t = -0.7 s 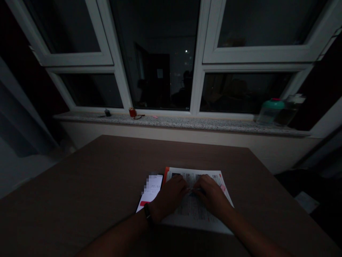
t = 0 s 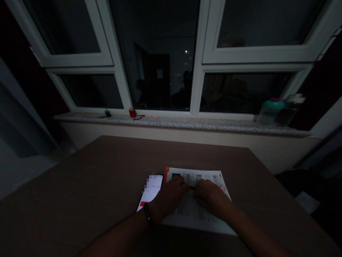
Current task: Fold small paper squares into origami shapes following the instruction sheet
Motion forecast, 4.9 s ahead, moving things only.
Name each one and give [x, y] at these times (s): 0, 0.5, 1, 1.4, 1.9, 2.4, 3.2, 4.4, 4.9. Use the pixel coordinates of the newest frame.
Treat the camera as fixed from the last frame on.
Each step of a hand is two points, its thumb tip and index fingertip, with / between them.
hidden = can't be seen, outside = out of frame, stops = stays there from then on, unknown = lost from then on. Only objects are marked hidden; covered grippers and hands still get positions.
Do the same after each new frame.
folded printed origami paper: [191, 188] [191, 190] [191, 189] [191, 190] [191, 189] [190, 189] [191, 203] [194, 206] [194, 205]
left hand: [185, 191]/[189, 192] [187, 194]/[191, 193] [189, 193]/[189, 194] [189, 193]/[189, 194] [187, 195]/[191, 188] [187, 194]/[191, 192] [187, 197]/[194, 185] [191, 205]/[193, 184] [191, 199]/[192, 188]
right hand: [198, 195]/[197, 199] [196, 197]/[191, 193] [195, 194]/[192, 195] [194, 194]/[195, 198] [195, 186]/[193, 188] [196, 194]/[192, 192] [197, 199]/[187, 183] [195, 197]/[190, 184] [195, 200]/[192, 200]

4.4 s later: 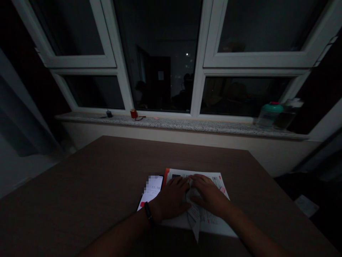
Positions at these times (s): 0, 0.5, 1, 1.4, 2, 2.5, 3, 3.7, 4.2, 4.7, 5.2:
folded printed origami paper: [193, 207] [193, 207] [189, 191] [191, 192] [190, 197] [190, 198] [191, 204] [191, 203] [192, 198] stops
left hand: [191, 207]/[193, 186] [190, 200]/[191, 190] [187, 196]/[186, 190] [187, 195]/[186, 196] [187, 194]/[187, 192] [186, 194]/[186, 184] [186, 198]/[188, 193] [184, 195]/[189, 194] [186, 193]/[188, 190] [186, 189]/[188, 192] [188, 194]/[187, 191]
right hand: [194, 198]/[189, 186] [195, 201]/[192, 202] [196, 195]/[188, 186] [197, 190]/[193, 187] [194, 192]/[193, 181] [194, 196]/[192, 180] [198, 196]/[193, 193] [196, 193]/[195, 195] [198, 188]/[195, 191] [199, 193]/[195, 194] [196, 188]/[196, 191]

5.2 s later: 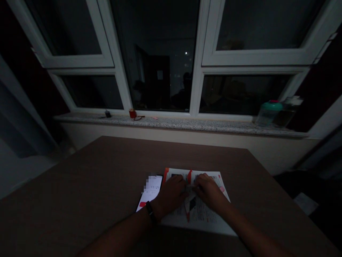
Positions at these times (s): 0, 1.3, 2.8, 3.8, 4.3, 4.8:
folded printed origami paper: [190, 196] [189, 196] [187, 191] [190, 184] stops
left hand: [187, 193]/[187, 190] [186, 199]/[189, 193] [183, 194]/[190, 192] [189, 200]/[193, 190] [191, 203]/[193, 184] [194, 203]/[198, 185]
right hand: [195, 188]/[195, 190] [196, 198]/[193, 194] [194, 197]/[189, 193] [198, 193]/[194, 192] [200, 194]/[192, 186] [200, 189]/[192, 185]

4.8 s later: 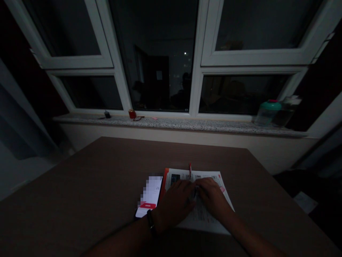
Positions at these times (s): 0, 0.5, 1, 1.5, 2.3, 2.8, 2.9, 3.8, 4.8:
folded printed origami paper: [193, 183] [193, 185] [191, 184] [191, 190] [192, 191] [191, 195] [191, 196] [192, 199] [189, 203]
left hand: [195, 203]/[198, 185] [194, 207]/[196, 187] [187, 192]/[191, 186] [188, 191]/[190, 185] [188, 195]/[192, 187] [186, 194]/[187, 189] [186, 195]/[187, 186] [186, 195]/[189, 188] [183, 194]/[187, 194]
right hand: [200, 189]/[193, 185] [201, 191]/[194, 185] [200, 192]/[192, 185] [197, 191]/[193, 181] [197, 192]/[193, 186] [197, 192]/[194, 185] [196, 192]/[195, 185] [198, 189]/[197, 191] [198, 196]/[193, 195]

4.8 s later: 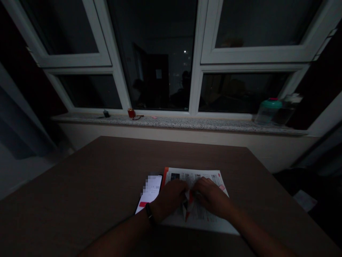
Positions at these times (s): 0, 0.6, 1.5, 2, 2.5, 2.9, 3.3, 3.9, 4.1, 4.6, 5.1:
folded printed origami paper: [188, 201] [191, 202] [189, 201] [189, 200] [189, 189] [189, 189] [189, 191] [190, 195] [190, 195] [189, 192] [190, 189]
right hand: [198, 195]/[193, 194] [196, 188]/[193, 190] [194, 196]/[194, 195] [193, 200]/[192, 194] [196, 191]/[186, 187] [195, 194]/[187, 187] [193, 195]/[188, 193] [192, 193]/[189, 192] [192, 193]/[190, 192] [193, 193]/[190, 192] [194, 190]/[193, 192]

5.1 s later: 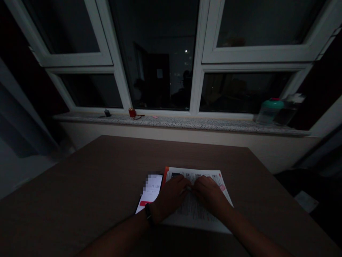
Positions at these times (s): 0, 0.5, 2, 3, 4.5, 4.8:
left hand: [186, 191]/[191, 189] [185, 195]/[189, 191] [188, 194]/[189, 195] [186, 194]/[189, 190] [183, 193]/[189, 194] [185, 193]/[189, 195]
right hand: [194, 189]/[193, 192] [194, 196]/[193, 197] [195, 193]/[189, 189] [195, 190]/[191, 181] [196, 192]/[193, 197] [197, 193]/[193, 197]

